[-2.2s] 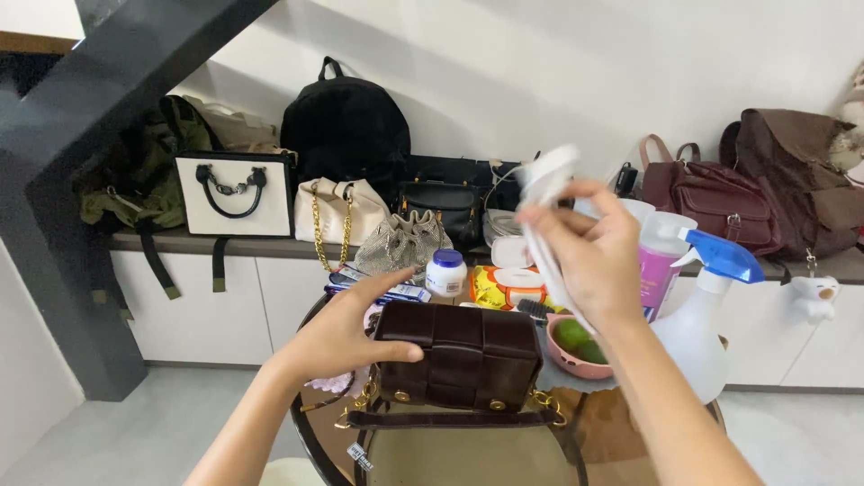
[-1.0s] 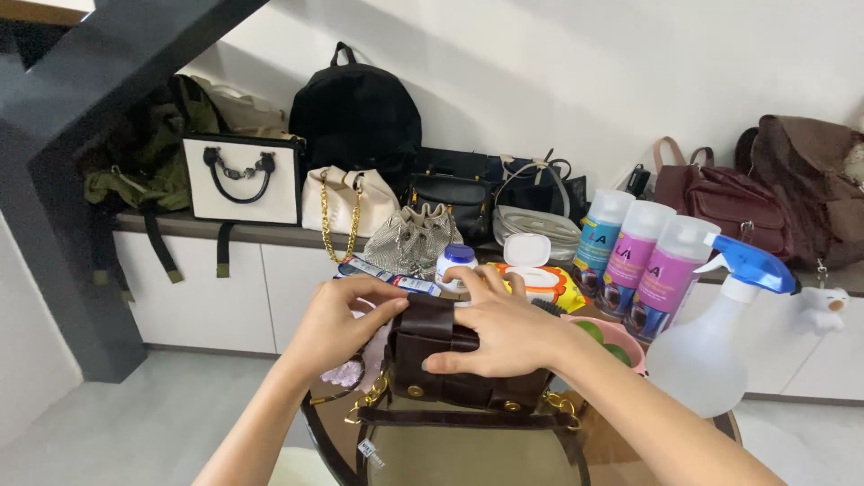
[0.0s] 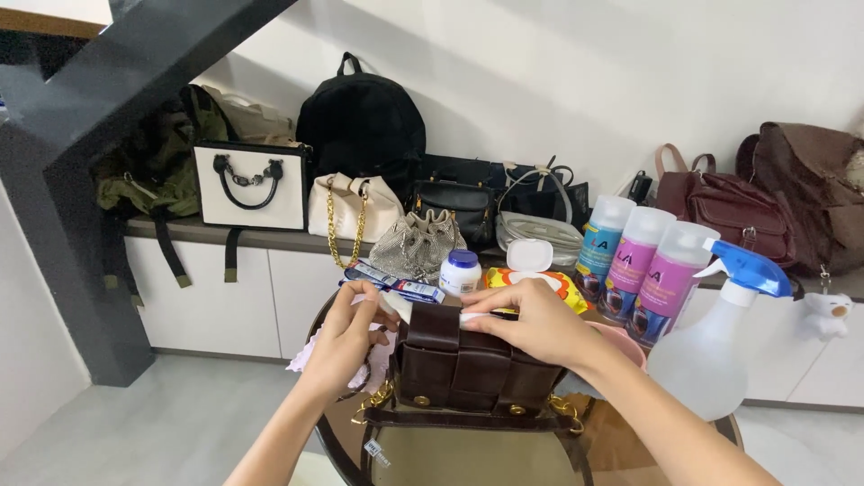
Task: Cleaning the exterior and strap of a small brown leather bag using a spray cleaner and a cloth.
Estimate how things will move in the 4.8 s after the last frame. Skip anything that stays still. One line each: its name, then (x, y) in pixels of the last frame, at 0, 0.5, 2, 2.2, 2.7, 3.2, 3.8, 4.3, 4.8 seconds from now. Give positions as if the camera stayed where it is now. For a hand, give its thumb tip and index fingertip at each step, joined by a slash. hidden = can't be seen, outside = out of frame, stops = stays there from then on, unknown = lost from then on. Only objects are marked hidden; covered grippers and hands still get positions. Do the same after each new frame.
white cleaning wipe: (470, 317) (468, 306) (391, 318) (496, 285) (561, 275) (449, 348) (541, 332) (535, 330) (533, 338)
left hand: (369, 294)/(380, 298) (405, 293)/(403, 299) (372, 308)/(365, 315) (416, 311)/(411, 309) (430, 335)/(438, 307) (425, 349)/(431, 312) (429, 374)/(412, 355) (424, 370)/(413, 365) (422, 367)/(413, 364)
right hand: (469, 325)/(456, 310) (479, 309)/(478, 311) (469, 314)/(482, 328) (520, 264)/(522, 275) (561, 249)/(556, 243) (448, 347)/(443, 345) (449, 381)/(441, 376) (435, 361)/(429, 354) (428, 352)/(425, 337)

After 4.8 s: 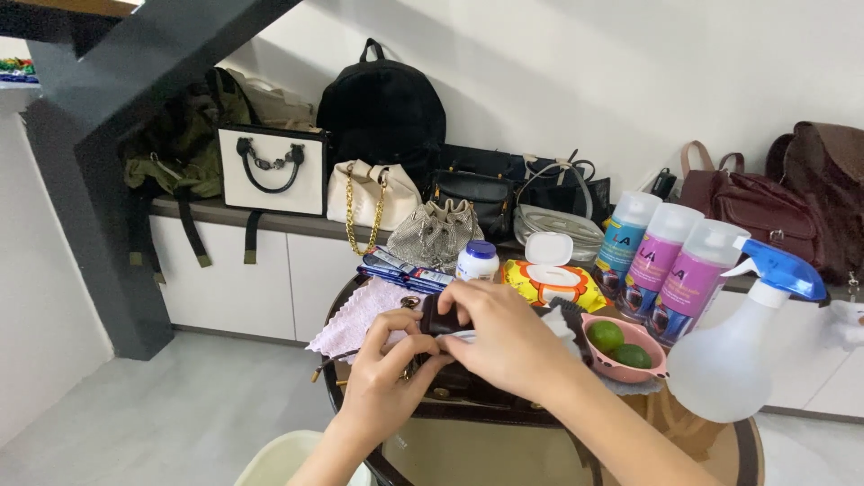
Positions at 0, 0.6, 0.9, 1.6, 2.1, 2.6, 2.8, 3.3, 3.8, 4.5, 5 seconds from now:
small brown woven leather bag: (494, 359) (491, 351) (502, 351) (504, 358) (506, 375) (507, 373) (506, 365) (501, 387) (491, 363) (487, 348) (489, 351)
white cleaning wipe: (556, 328) (587, 327) (599, 365) (667, 398) (642, 431) (675, 462) (664, 460) (658, 466) stops
left hand: (443, 352)/(434, 348) (462, 367)/(433, 329) (482, 368)/(460, 287) (481, 382)/(459, 307) (460, 382)/(463, 336) (480, 393)/(498, 411) (445, 372)/(456, 324) (440, 367)/(455, 307) (403, 358)/(392, 314) (457, 341)/(421, 304) (457, 346)/(423, 305)
right hand: (449, 338)/(446, 323) (572, 268)/(578, 263) (553, 309)/(548, 295) (687, 319)/(675, 298) (565, 427)/(534, 420) (566, 360)/(536, 359) (570, 371)/(555, 334) (566, 386)/(562, 341) (557, 371)/(566, 372) (698, 372)/(754, 381) (721, 324)/(747, 297)

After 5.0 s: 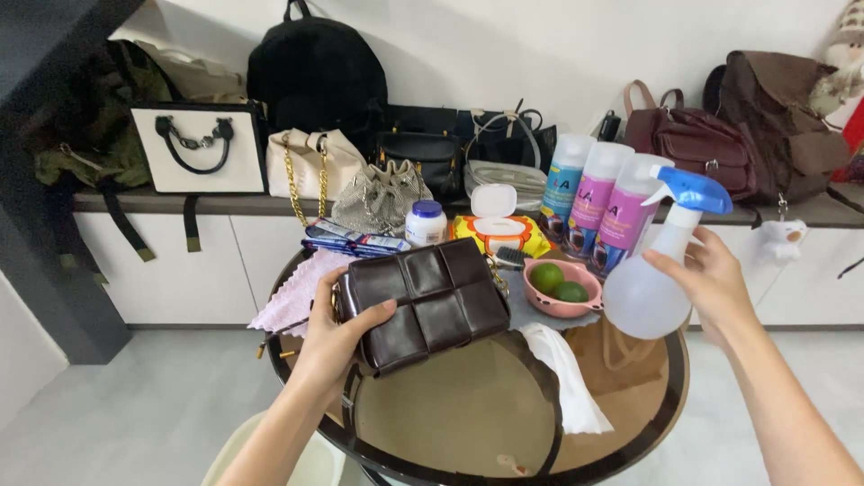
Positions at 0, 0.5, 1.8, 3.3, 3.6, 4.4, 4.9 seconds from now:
white cleaning wipe: (567, 381) (567, 381) (567, 381) (567, 381) (567, 381) (567, 381) (588, 328)
translucent spray bottle with blue trigger head: (656, 265) (664, 281) (615, 367) (668, 296) (661, 282) (650, 263) (650, 263)
right hand: (648, 252)/(673, 224) (653, 232)/(649, 262) (529, 293)/(526, 285) (651, 234)/(653, 210) (662, 226)/(656, 223) (675, 263)/(695, 274) (568, 302)/(589, 307)

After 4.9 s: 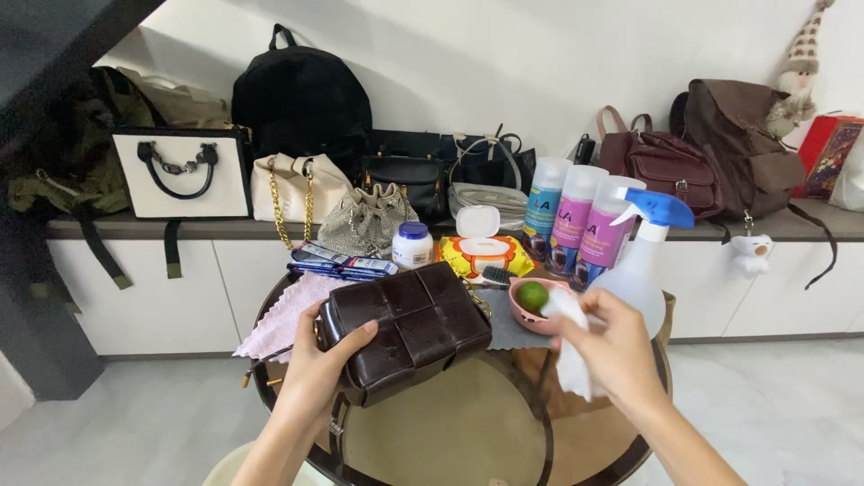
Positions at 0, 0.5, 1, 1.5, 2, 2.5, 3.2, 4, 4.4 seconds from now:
white cleaning wipe: (572, 344) (421, 300) (416, 295) (387, 317) (358, 325) (347, 320) (363, 335) (369, 355) (335, 377)
right hand: (553, 319)/(572, 323) (423, 368)/(424, 310) (421, 364)/(417, 313) (393, 379)/(389, 322) (372, 387)/(373, 334) (375, 348)/(388, 325) (401, 386)/(396, 333) (383, 399)/(413, 367) (329, 404)/(346, 396)

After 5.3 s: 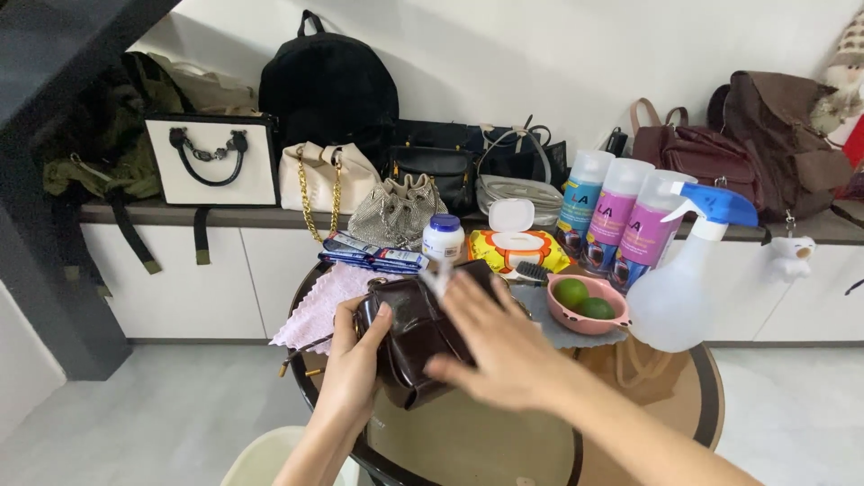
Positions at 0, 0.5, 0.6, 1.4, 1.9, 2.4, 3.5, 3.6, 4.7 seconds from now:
white cleaning wipe: (437, 279) (423, 326) (418, 302) (401, 310) (443, 298) (438, 311) (455, 329) (471, 340) (459, 351)
left hand: (384, 305)/(382, 302) (390, 309)/(384, 304) (391, 310)/(385, 305) (380, 307)/(386, 306) (382, 305)/(385, 308) (384, 307)/(382, 301) (419, 339)/(387, 306) stops
right hand: (421, 365)/(426, 274) (445, 452)/(421, 342) (424, 420)/(417, 316) (414, 430)/(402, 323) (441, 398)/(439, 308) (456, 405)/(438, 325) (441, 375)/(439, 317) (462, 370)/(462, 321) (480, 378)/(448, 343)

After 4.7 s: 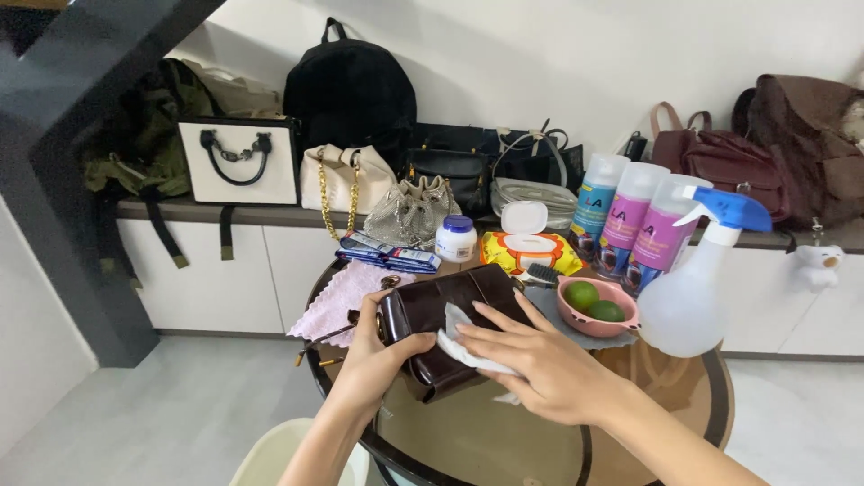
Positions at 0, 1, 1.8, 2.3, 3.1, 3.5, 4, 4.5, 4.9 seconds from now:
white cleaning wipe: (466, 346) (432, 374) (418, 361) (511, 294) (417, 305) (437, 305) (470, 312) (495, 288) (518, 293)
left hand: (429, 336)/(404, 300) (412, 312)/(403, 300) (416, 315)/(405, 302) (397, 303)/(405, 303) (401, 318)/(403, 296) stops
right hand: (486, 372)/(455, 337) (459, 405)/(429, 364) (440, 381)/(419, 338) (523, 291)/(516, 253) (400, 381)/(403, 303) (400, 340)/(426, 281) (446, 322)/(468, 284) (464, 341)/(484, 285) (493, 357)/(501, 298)

